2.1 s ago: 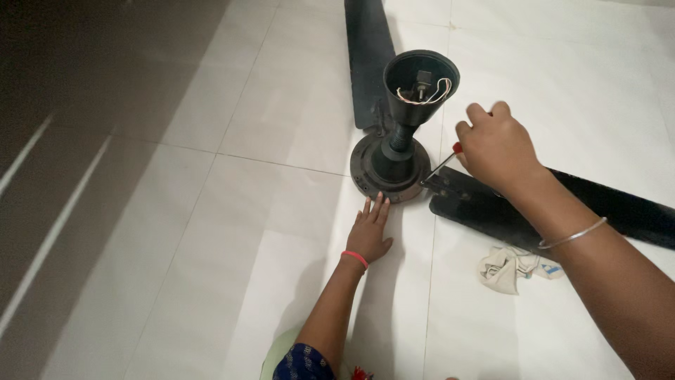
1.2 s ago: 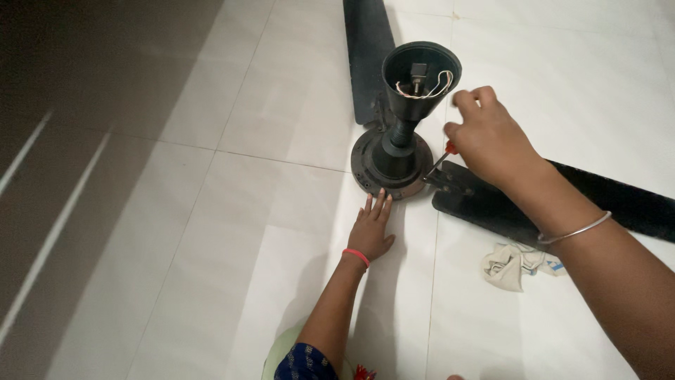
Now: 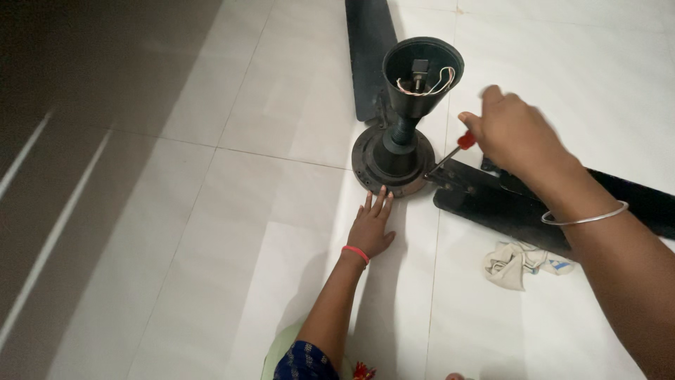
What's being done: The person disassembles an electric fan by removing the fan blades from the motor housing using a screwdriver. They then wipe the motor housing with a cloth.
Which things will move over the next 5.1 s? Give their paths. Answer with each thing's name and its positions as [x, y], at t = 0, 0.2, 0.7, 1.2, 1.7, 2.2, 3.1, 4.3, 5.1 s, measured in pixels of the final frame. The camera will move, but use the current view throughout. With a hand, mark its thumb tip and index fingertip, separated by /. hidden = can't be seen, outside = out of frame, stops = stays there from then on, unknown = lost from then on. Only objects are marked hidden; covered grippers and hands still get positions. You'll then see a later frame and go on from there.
red-handled screwdriver: [465, 141] [474, 148] [459, 144] [485, 156] [474, 130] [471, 141] [473, 142] [471, 145] [463, 137]
small dark screw: [426, 175] [426, 176] [440, 182] [445, 182] [438, 159] [434, 168] [430, 163] [428, 156] [427, 153]
left hand: [393, 236]/[390, 194] [395, 235]/[390, 194] [394, 258]/[388, 214] [391, 254]/[379, 213] [392, 236]/[385, 195] [397, 238]/[389, 197] [393, 242]/[388, 199] [391, 236]/[388, 199] [392, 236]/[388, 200]
right hand: [467, 119]/[490, 119] [476, 137]/[506, 139] [458, 116]/[464, 116] [482, 133]/[516, 120] [489, 114]/[497, 91] [477, 134]/[491, 110] [494, 132]/[493, 117] [488, 131]/[505, 121] [481, 134]/[488, 116]

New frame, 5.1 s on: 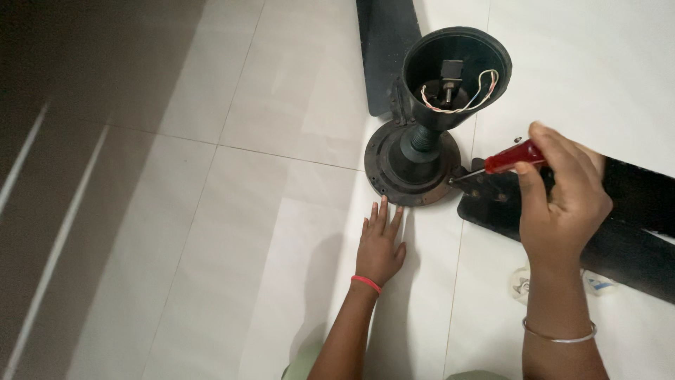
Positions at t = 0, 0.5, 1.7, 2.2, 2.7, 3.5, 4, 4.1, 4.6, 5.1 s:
red-handled screwdriver: [497, 165] [501, 165] [505, 170] [508, 172] [491, 171] [575, 167] [562, 155] [562, 155] [579, 159] [442, 231]
small dark screw: [450, 180] [449, 179] [452, 182] [451, 182] [449, 178] [487, 177] [511, 154] [505, 150] [463, 135] hidden
right hand: [521, 162]/[532, 142] [534, 156]/[548, 139] [518, 160]/[540, 154] [527, 162]/[562, 140] [509, 167]/[516, 140] [614, 165]/[642, 143] [591, 159]/[612, 140] [591, 158]/[608, 140] [619, 164]/[641, 146] [462, 247]/[438, 229]

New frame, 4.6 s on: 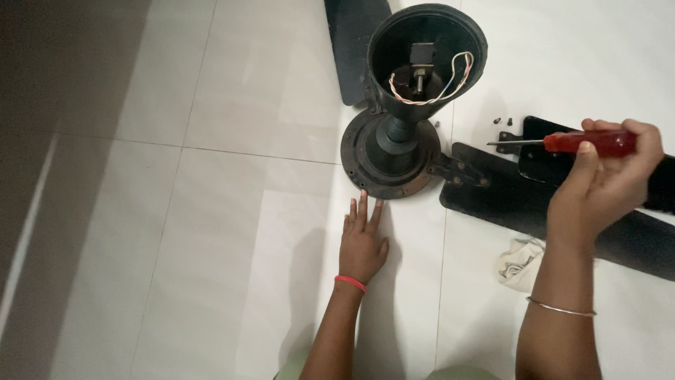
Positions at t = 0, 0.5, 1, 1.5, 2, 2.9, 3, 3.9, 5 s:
red-handled screwdriver: [556, 142] [422, 227] [382, 235] [445, 238] [413, 235] [416, 230] [415, 229] [416, 222] [420, 224]
black fan blade: [599, 232] [599, 232] [599, 232] [599, 232] [599, 232] outside outside outside [653, 167]
left hand: [386, 241]/[381, 200] [386, 244]/[381, 201] [397, 243]/[380, 201] [377, 232]/[379, 208] [381, 236]/[381, 212] [381, 234]/[389, 213] [382, 234]/[389, 213] [385, 225]/[388, 204] [391, 228]/[392, 204]
right hand: [595, 146]/[617, 127] [443, 242]/[418, 225] [396, 244]/[381, 216] [382, 234]/[377, 222] [468, 210]/[462, 210] [599, 216]/[603, 207] [624, 214]/[630, 207] [633, 156]/[672, 160] [578, 140]/[590, 136]

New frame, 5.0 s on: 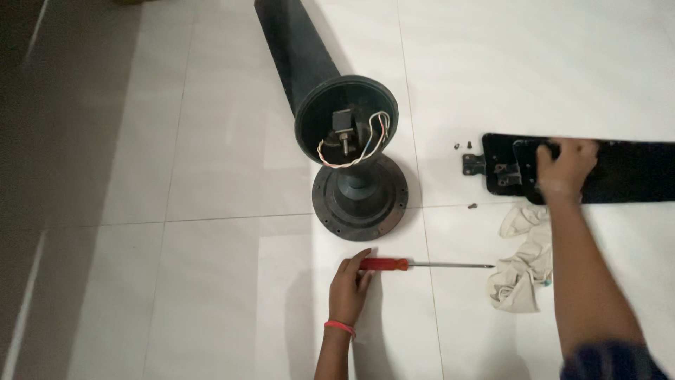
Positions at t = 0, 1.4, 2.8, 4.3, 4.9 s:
black fan blade: [617, 172] [581, 183] stops
small dark screw: hidden hidden [397, 175] [473, 159] [465, 152]
small dark screw: [472, 206] [467, 150] [462, 151] stops
right hand: [544, 151]/[555, 145] [477, 143]/[471, 146] [382, 235]/[391, 217] [473, 161]/[475, 157] [472, 160]/[474, 157]

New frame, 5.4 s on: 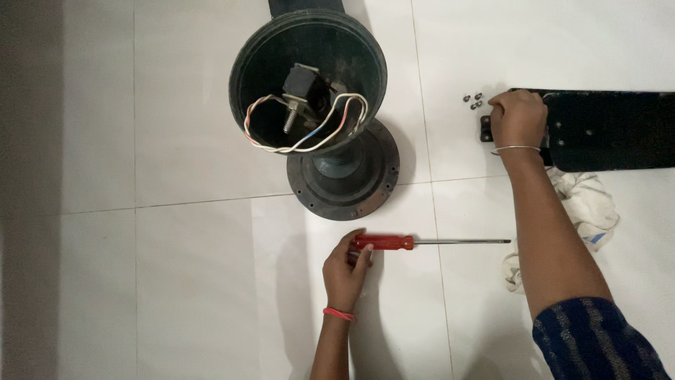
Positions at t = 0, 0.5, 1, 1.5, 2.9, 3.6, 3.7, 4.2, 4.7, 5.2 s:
red-handled screwdriver: [406, 243] [407, 243] [407, 242] [405, 243] [408, 244] [407, 244] [407, 244] [406, 243] [395, 244] [385, 241]
black ceiling fan motor assembly: [336, 161] [336, 161] [336, 161] [336, 161] [336, 161] [336, 161] [336, 161] [340, 156] [331, 154] [333, 137]
right hand: [499, 104]/[494, 105] [475, 108]/[482, 88] [479, 96]/[473, 91] [490, 99]/[492, 74] [490, 98]/[499, 94] [498, 95]/[501, 85] [486, 109]/[487, 104] [388, 143]/[390, 131] [385, 224]/[386, 210] [380, 229]/[385, 173]

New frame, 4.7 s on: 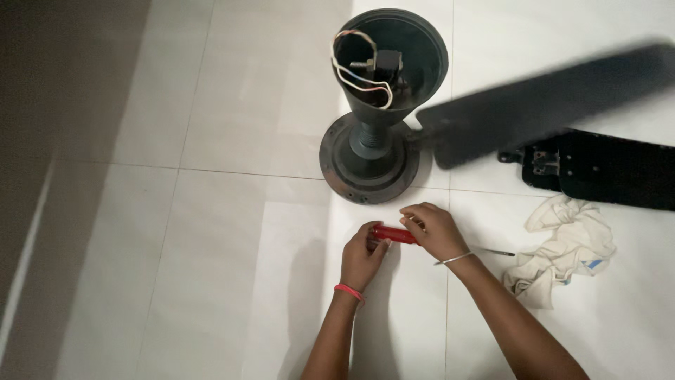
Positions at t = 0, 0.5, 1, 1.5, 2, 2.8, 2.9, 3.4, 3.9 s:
red-handled screwdriver: [409, 237] [400, 235] [395, 245] [463, 179] [490, 109] [460, 161] [460, 151] [468, 141] [475, 131]
black ceiling fan motor assembly: [372, 142] [373, 133] [368, 131] [369, 140] [369, 140] [365, 140] [362, 132] [365, 130] [370, 129]
left hand: [389, 240]/[381, 224] [379, 233]/[377, 225] [358, 223]/[365, 219] [385, 242]/[379, 209] [414, 166]/[398, 106] [411, 56]/[417, 17] [404, 68]/[397, 48] [413, 82]/[411, 81] [418, 83]/[415, 79]
right hand: [403, 219]/[405, 208] [396, 224]/[410, 174] [394, 239]/[399, 211] [441, 190]/[452, 165] [473, 96]/[507, 79] [449, 150]/[489, 139] [452, 143]/[490, 130] [463, 115]/[501, 117] [469, 100]/[510, 108]

